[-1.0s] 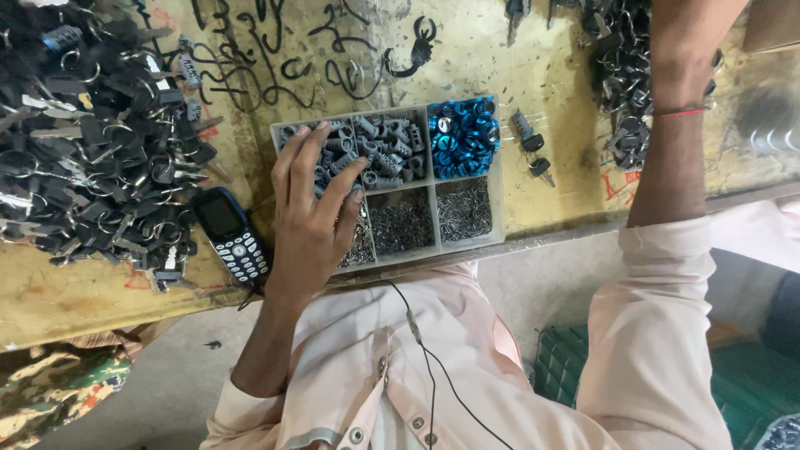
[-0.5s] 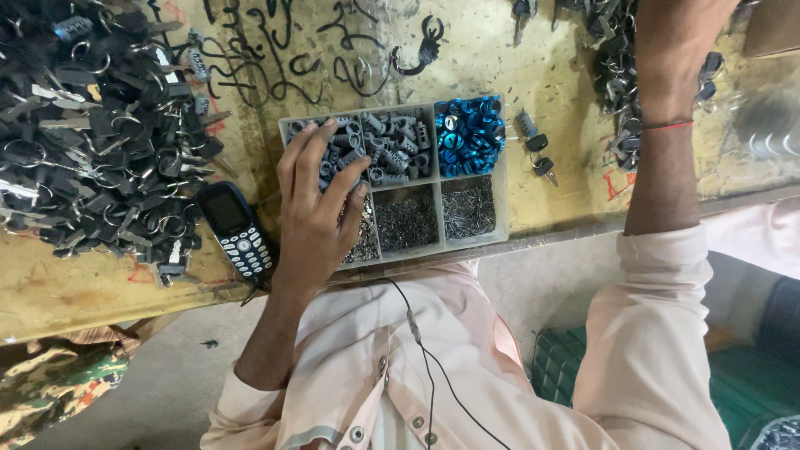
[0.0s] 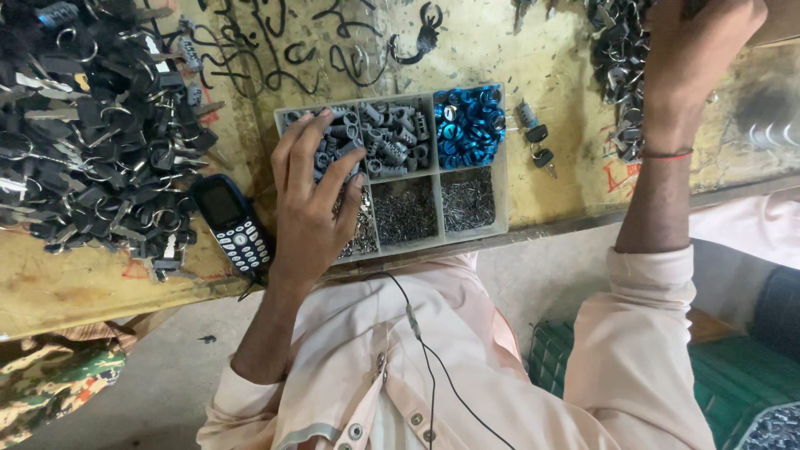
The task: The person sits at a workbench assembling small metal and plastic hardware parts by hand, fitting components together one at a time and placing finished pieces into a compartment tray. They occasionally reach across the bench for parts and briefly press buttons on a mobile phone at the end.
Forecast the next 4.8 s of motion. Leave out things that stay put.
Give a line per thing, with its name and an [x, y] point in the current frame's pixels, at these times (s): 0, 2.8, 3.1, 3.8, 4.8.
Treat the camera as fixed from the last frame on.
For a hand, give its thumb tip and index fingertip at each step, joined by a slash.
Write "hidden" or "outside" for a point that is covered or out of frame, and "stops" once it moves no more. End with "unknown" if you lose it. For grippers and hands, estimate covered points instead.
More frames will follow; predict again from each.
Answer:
small lock cylinder with blue cap: hidden [576, 97] [619, 84] [615, 61] [557, 106]
right hand: outside/[682, 5] [562, 105]/[550, 78] [622, 87]/[611, 88] [613, 60]/[609, 66] [523, 121]/[534, 102]

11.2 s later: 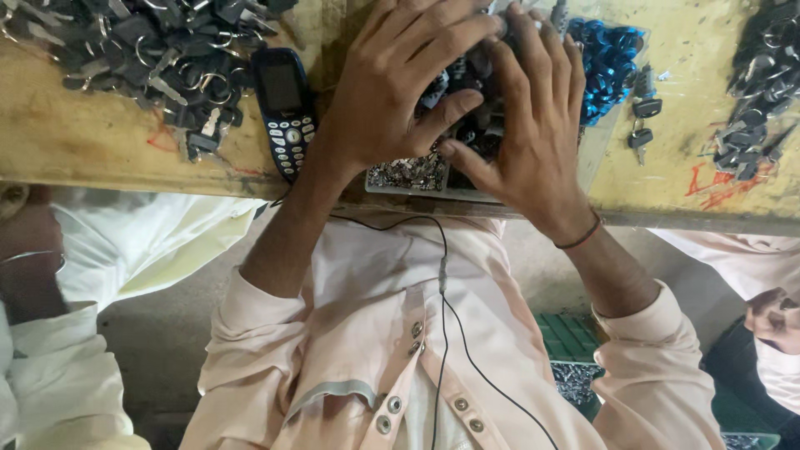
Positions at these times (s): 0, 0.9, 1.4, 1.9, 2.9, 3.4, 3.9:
handful of grey lock barrels: [469, 87] [473, 75] [467, 75] [462, 60] stops
left hand: [472, 94]/[479, 28] [473, 57]/outside [483, 83]/[486, 10] [454, 5]/outside outside unknown
right hand: [437, 138]/[502, 45] [477, 43]/outside [470, 29]/outside [569, 102]/[579, 91] unknown

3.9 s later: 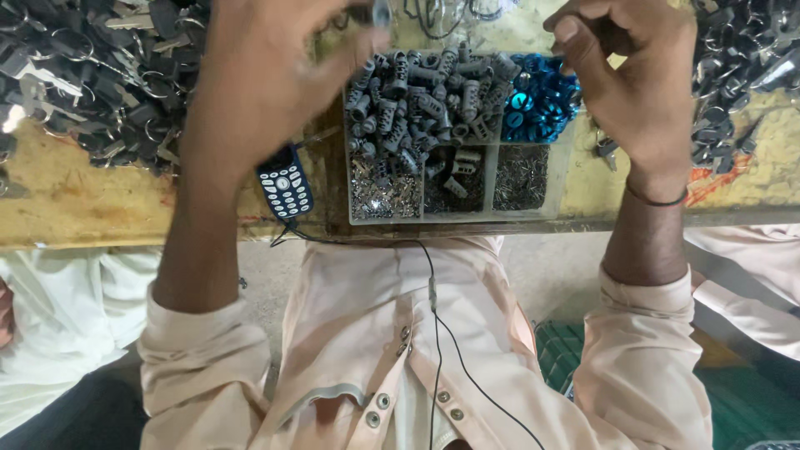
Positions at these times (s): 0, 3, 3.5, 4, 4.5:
handful of grey lock barrels: hidden outside [414, 81] [423, 99] [423, 101]
left hand: [371, 46]/[367, 14] [382, 11]/outside [388, 45]/[427, 28] [410, 78]/[432, 53] [404, 98]/[433, 57]
right hand: [558, 16]/[557, 23] [508, 17]/outside [396, 111]/[397, 75] [392, 177]/[399, 109] outside

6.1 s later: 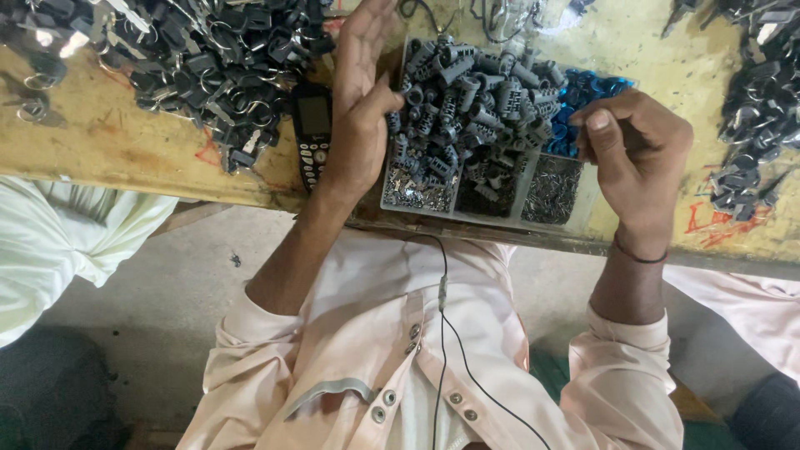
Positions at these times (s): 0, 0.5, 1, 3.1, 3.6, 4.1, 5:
handful of grey lock barrels: hidden hidden hidden hidden hidden [584, 168] [462, 90]
single grey lock barrel: [394, 120] [380, 113] [442, 196] hidden hidden hidden hidden
left hand: [396, 97]/[383, 12] [374, 90]/[306, 25] [438, 197]/[413, 110] [210, 199]/[188, 170] [208, 189]/[192, 165] [337, 160]/[317, 115] [413, 88]/[470, 39]
right hand: [599, 108]/[584, 127] [640, 107]/[618, 127] [451, 217]/[462, 181] unknown

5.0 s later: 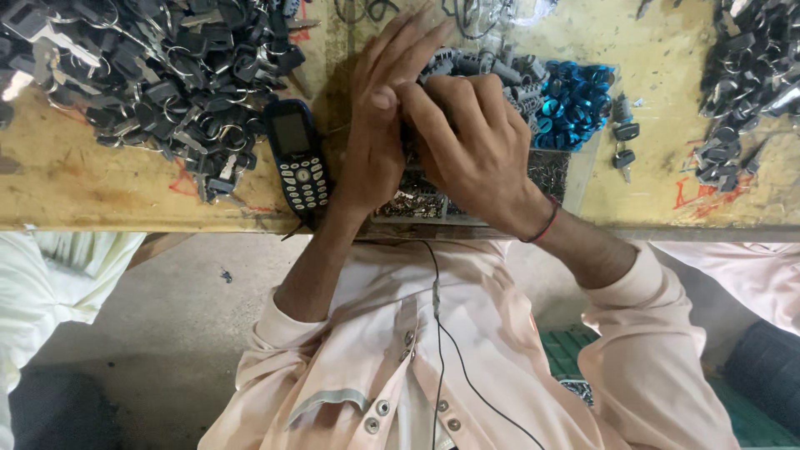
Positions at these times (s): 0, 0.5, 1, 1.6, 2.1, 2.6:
handful of grey lock barrels: [440, 94] [456, 116] stops
left hand: [388, 94]/[442, 35] [396, 100]/[443, 44] [347, 159]/[387, 80] [386, 200]/[391, 177] [390, 198]/[398, 185] [391, 200]/[400, 190]
right hand: [420, 121]/[407, 81] [691, 73]/[686, 63] [510, 208]/[520, 208] [479, 216]/[495, 215] [488, 222]/[467, 199] [485, 228]/[474, 217]

